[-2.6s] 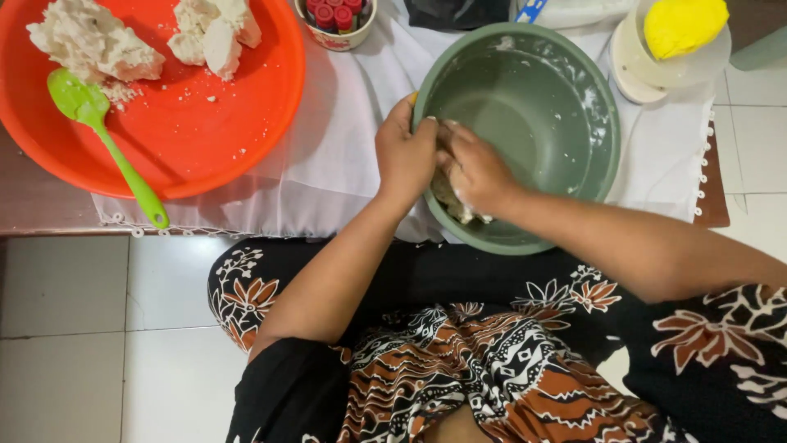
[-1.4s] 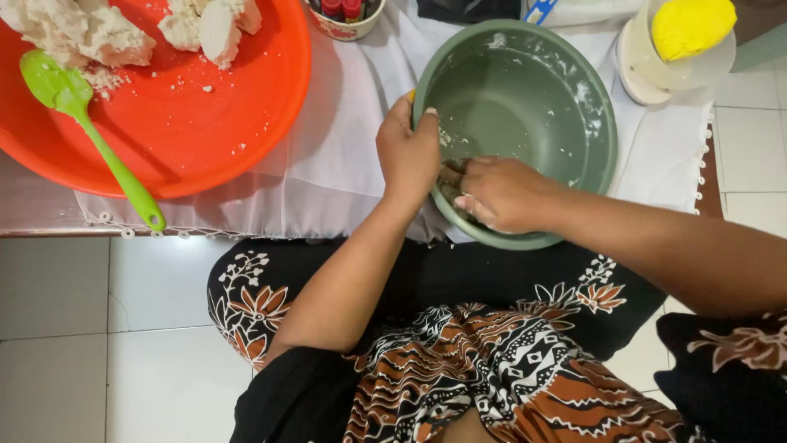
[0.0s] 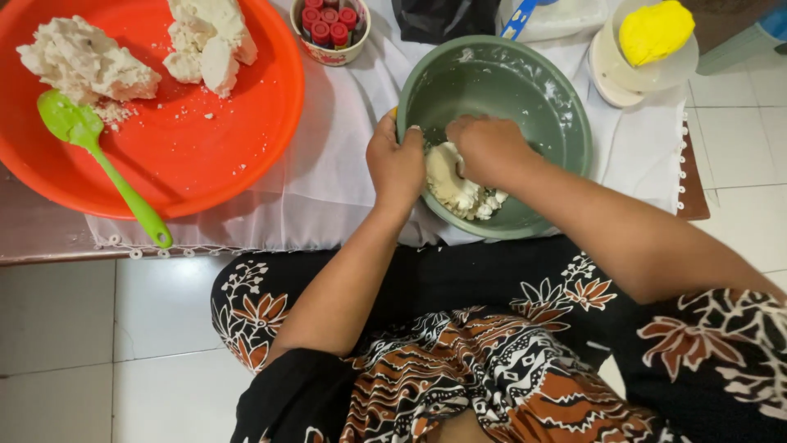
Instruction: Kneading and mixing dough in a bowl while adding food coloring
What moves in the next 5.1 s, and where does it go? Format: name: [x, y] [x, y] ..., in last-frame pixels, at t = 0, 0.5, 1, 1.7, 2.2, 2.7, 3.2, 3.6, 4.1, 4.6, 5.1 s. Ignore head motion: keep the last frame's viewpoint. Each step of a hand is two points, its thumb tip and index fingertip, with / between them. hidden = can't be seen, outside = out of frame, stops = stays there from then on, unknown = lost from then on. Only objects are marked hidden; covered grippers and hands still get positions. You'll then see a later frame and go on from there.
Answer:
green plastic mixing bowl: [494, 137] [512, 153] [518, 140] [506, 142] stops
crumbly white dough lump: [460, 182] [490, 189] stops
small food coloring bottle: hidden hidden hidden hidden hidden hidden hidden hidden [477, 92] [498, 119] [492, 122]
red bottle cap: hidden hidden hidden hidden hidden hidden hidden hidden [467, 73] [497, 106] [487, 114]
left hand: [420, 128]/[403, 106] [394, 122]/[393, 99] [400, 115]/[398, 93] [336, 37]/[323, 20] [310, 9]/[294, 9] [310, 13]/[299, 11] [316, 12]/[304, 18] [320, 14]/[306, 18] [453, 92]/[477, 58] [488, 122]/[491, 102] [483, 133]/[482, 113]
right hand: [465, 162]/[458, 139] [525, 123]/[521, 109] [513, 108]/[520, 103] [493, 147]/[490, 140] [487, 138]/[487, 123] [480, 140]/[482, 137] [480, 141]/[481, 140] [478, 140]/[481, 141] [472, 141]/[482, 89] [475, 144]/[495, 116] [469, 148]/[483, 123]

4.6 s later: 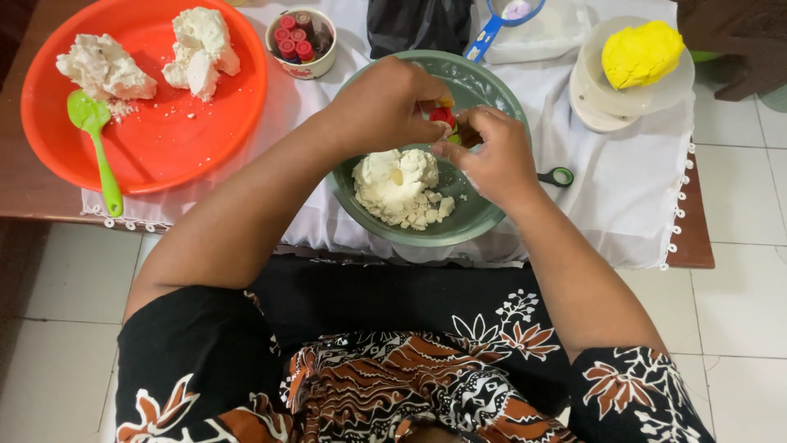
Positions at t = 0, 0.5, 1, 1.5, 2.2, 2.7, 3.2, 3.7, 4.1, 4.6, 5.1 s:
small food coloring bottle: [450, 130] [447, 133] [433, 140] [421, 144] [418, 146] stops
red bottle cap: [440, 117] [436, 124] [419, 132] [399, 145] [397, 148] [396, 149] [396, 148] [394, 149] [395, 149] [395, 151] [398, 137]
left hand: [432, 131]/[435, 113] [430, 142]/[433, 123] [407, 150]/[419, 134] [386, 161]/[398, 147] [383, 163]/[395, 148] [382, 163]/[396, 149] [382, 164]/[395, 148] [380, 163]/[395, 149] [380, 164]/[395, 148] [381, 165]/[395, 150] [387, 148]/[399, 136]
right hand: [433, 153]/[455, 128] [429, 157]/[445, 134] [426, 159]/[429, 127] [437, 155]/[419, 133] [434, 156]/[415, 134] [433, 157]/[414, 132] [432, 155]/[414, 135] [432, 156]/[414, 136] [433, 155]/[413, 136] [432, 155]/[415, 135] [424, 158]/[416, 129]

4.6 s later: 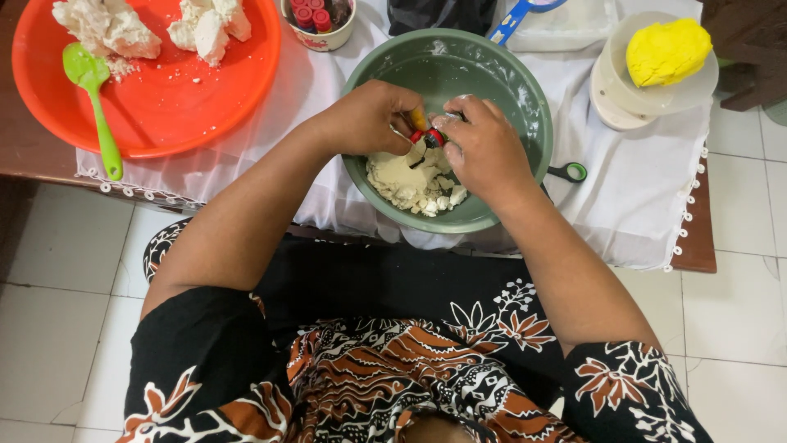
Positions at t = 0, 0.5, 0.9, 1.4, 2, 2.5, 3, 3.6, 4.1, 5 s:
green plastic mixing bowl: [446, 130] [446, 130] [446, 130] [446, 130] [446, 130] [446, 130] [446, 130] [457, 144] [464, 156] [474, 170]
crumbly white dough lump: [413, 176] [413, 176] [413, 176] [413, 176] [413, 176] [413, 176] [413, 176] [422, 185] [424, 197] [438, 213]
small food coloring bottle: [437, 137] [435, 131] [440, 126] [450, 127] hidden hidden hidden hidden hidden hidden
red bottle cap: [416, 137] [420, 122] [431, 119] [445, 116] hidden hidden hidden hidden hidden hidden
left hand: [400, 151]/[416, 136] [409, 133]/[421, 122] [419, 118]/[427, 114] [438, 127]/[440, 116] outside outside outside [360, 120]/[364, 109] [365, 125]/[369, 112] [374, 136]/[377, 119]
right hand: [453, 145]/[436, 123] [444, 146]/[439, 116] [447, 146]/[442, 112] [441, 144]/[447, 129] [445, 139]/[456, 105] [446, 138]/[453, 110] [447, 137]/[455, 110] [420, 146]/[439, 154] [401, 147]/[397, 148] [415, 168]/[429, 164]

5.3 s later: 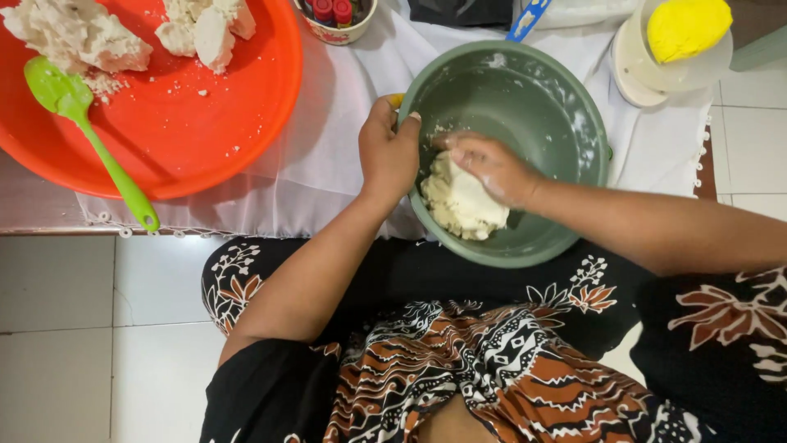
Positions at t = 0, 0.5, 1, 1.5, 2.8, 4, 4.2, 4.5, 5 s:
green plastic mixing bowl: [503, 154] [511, 179] [502, 148] [510, 158] [501, 147] [505, 140] [505, 129] [498, 135] [504, 155]
crumbly white dough lump: [465, 194] [462, 224] [479, 197] [473, 225] [467, 201] [473, 200] [470, 189] [485, 179] [474, 215]
left hand: [413, 120]/[410, 103] [432, 136]/[430, 123] [414, 113]/[416, 96] [424, 122]/[423, 106] [418, 123]/[412, 89] [418, 131]/[407, 96] [417, 133]/[406, 88] [404, 133]/[397, 92] [417, 151]/[413, 108]
right hand: [450, 154]/[446, 157] [425, 176]/[426, 169] [458, 156]/[456, 127] [432, 205]/[442, 200] [417, 160]/[425, 163] [416, 177]/[447, 178] [422, 135]/[439, 137] [465, 139]/[457, 128] [425, 183]/[422, 168]

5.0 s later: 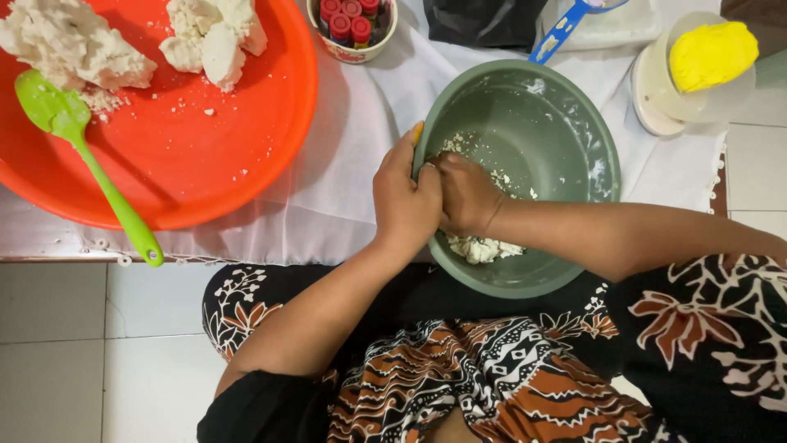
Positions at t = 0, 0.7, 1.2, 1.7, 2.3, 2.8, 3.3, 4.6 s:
green plastic mixing bowl: [516, 178] [511, 159] [517, 173] [511, 160] [524, 186] [516, 150] [515, 177] [527, 196]
crumbly white dough lump: [480, 240] [479, 221] [478, 236] [478, 199] [481, 242] [481, 199] [477, 246] [473, 250]
left hand: [424, 177]/[421, 127] [408, 149]/[404, 102] [426, 171]/[417, 120] [416, 149]/[406, 104] [433, 190]/[427, 137] [415, 142]/[405, 96] [429, 177]/[416, 130] [437, 194]/[438, 142]
right hand: [429, 203]/[426, 185] [454, 204]/[463, 198] [425, 216]/[451, 209] [451, 157]/[460, 143] [434, 192]/[435, 190] [455, 158]/[447, 137] [428, 221]/[452, 218] [440, 190]/[432, 182]

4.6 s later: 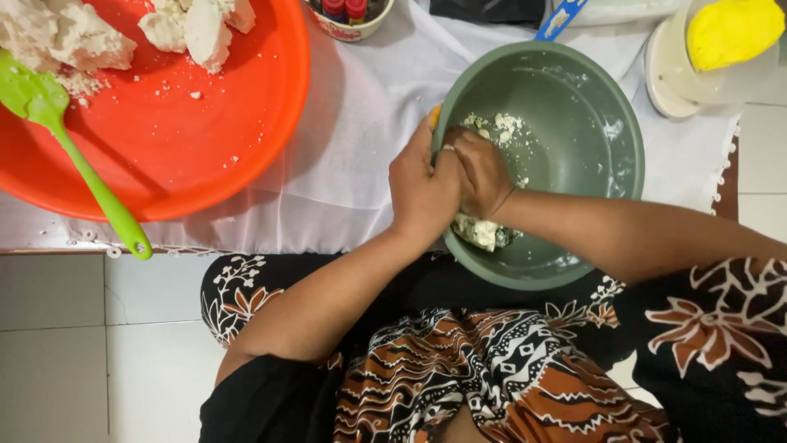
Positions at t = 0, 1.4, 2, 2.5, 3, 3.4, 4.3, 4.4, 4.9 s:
green plastic mixing bowl: [537, 165] [544, 151] [523, 147] [527, 139] [517, 145] [530, 154] [524, 149] [530, 147] [544, 156]
crumbly white dough lump: [478, 224] [485, 208] [514, 180] [484, 198] [480, 192] [484, 226] [463, 203] [469, 205] [492, 214]
left hand: [442, 163]/[444, 107] [442, 128]/[430, 79] [426, 130]/[415, 76] [428, 137]/[406, 82] [411, 139]/[408, 90] [445, 145]/[433, 101] [430, 120]/[422, 73] [445, 121]/[437, 73] [446, 129]/[437, 78]
right hand: [444, 161]/[436, 153] [437, 147]/[452, 156] [459, 219]/[465, 204] [431, 175]/[462, 175] [476, 152]/[456, 128] [435, 184]/[435, 160] [465, 209]/[463, 173] [439, 202]/[463, 189] [434, 179]/[464, 179]

